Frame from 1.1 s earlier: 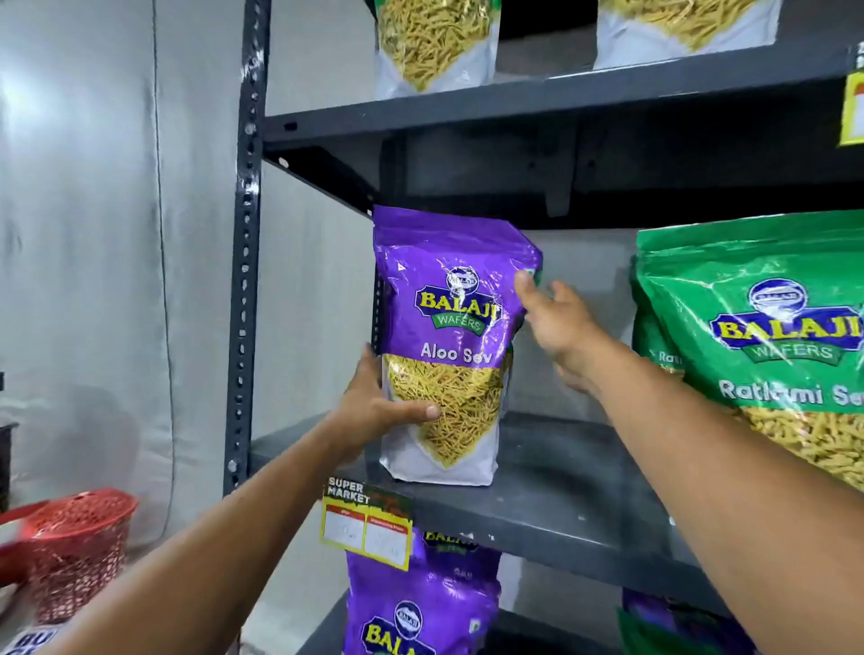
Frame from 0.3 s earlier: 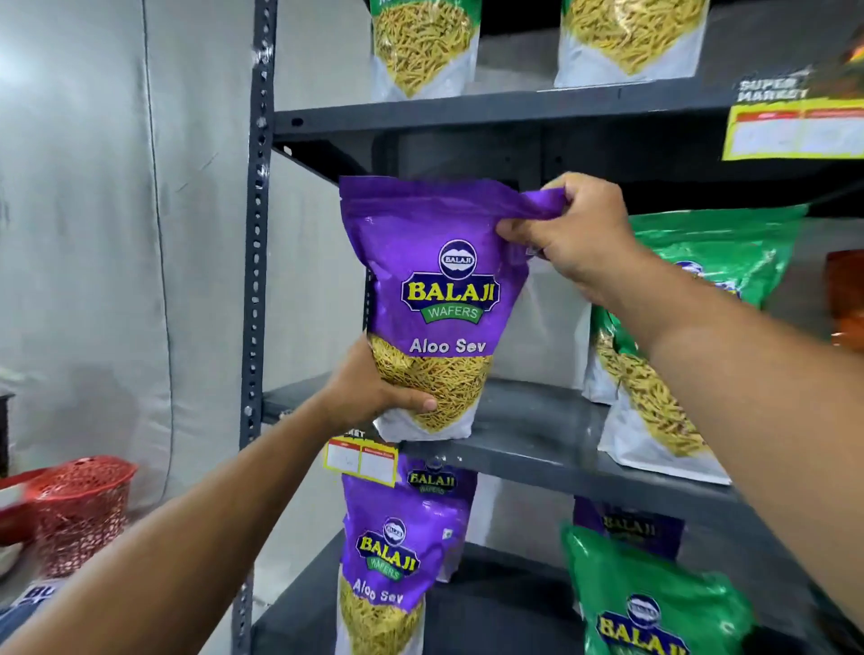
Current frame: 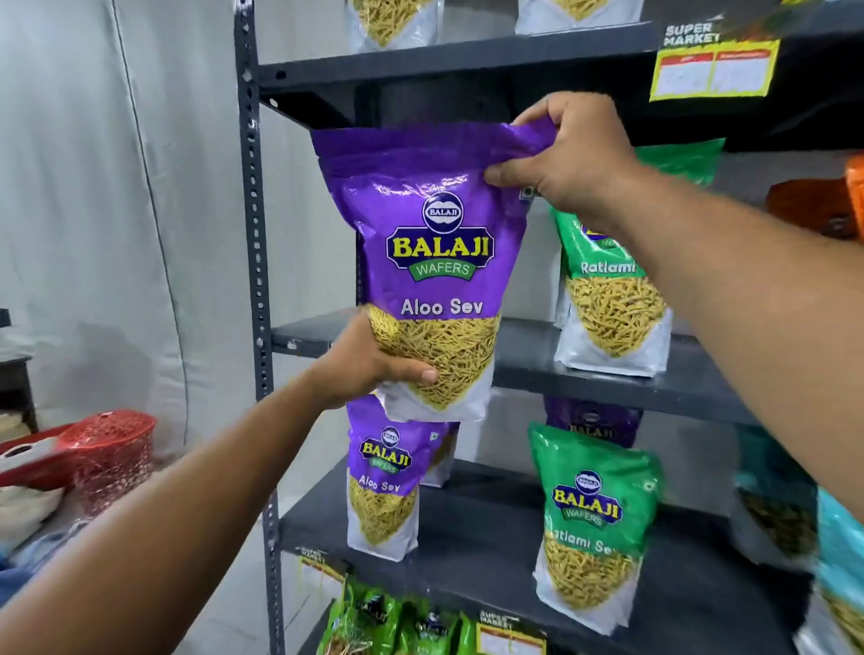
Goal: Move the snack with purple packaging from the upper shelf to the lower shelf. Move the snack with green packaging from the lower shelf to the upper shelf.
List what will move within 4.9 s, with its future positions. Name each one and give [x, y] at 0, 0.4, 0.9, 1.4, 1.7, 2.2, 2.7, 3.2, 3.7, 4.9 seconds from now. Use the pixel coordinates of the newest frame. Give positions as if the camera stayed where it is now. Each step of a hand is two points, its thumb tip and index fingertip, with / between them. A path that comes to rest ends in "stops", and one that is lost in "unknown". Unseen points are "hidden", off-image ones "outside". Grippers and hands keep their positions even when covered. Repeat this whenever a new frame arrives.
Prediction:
purple Aloo Sev snack pouch: [435, 274] [455, 450] [466, 504] [475, 487] stops
green Ratlami Sev snack pouch: [590, 527] [590, 527] [590, 527] [590, 527] [590, 527] [594, 516] [628, 558] [562, 472] [459, 263] [411, 246]
left hand: [427, 389]/[432, 332] [449, 555]/[442, 483] [469, 574]/[441, 519] [471, 563]/[442, 528] [569, 631]/[521, 539] [590, 620]/[559, 552] outside/[599, 642] [555, 639]/[507, 548] [446, 403]/[431, 359] [388, 334]/[387, 303]
right hand: [480, 190]/[513, 148] [527, 386]/[534, 358] [525, 426]/[518, 422] [523, 433]/[515, 404] [591, 465]/[591, 425] [631, 483]/[626, 475] [665, 486]/[665, 493] [602, 377]/[607, 382] [505, 178]/[521, 198] [422, 327]/[425, 302]

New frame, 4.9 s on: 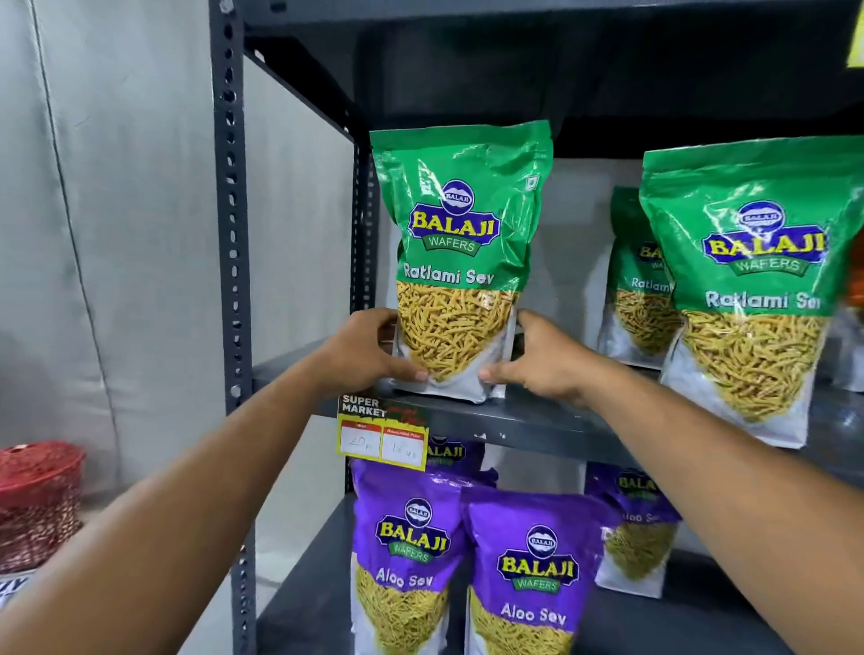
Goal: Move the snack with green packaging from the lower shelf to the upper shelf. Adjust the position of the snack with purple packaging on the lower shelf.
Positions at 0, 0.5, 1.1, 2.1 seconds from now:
purple Aloo Sev snack pouch: [532, 583] [532, 583] [526, 582] [703, 621]
left hand: [422, 382]/[417, 338] [426, 461]/[385, 394] outside/[475, 616] outside/[649, 653]
right hand: [479, 378]/[489, 345] [531, 455]/[534, 396] [569, 623]/[576, 576] [751, 649]/[744, 624]

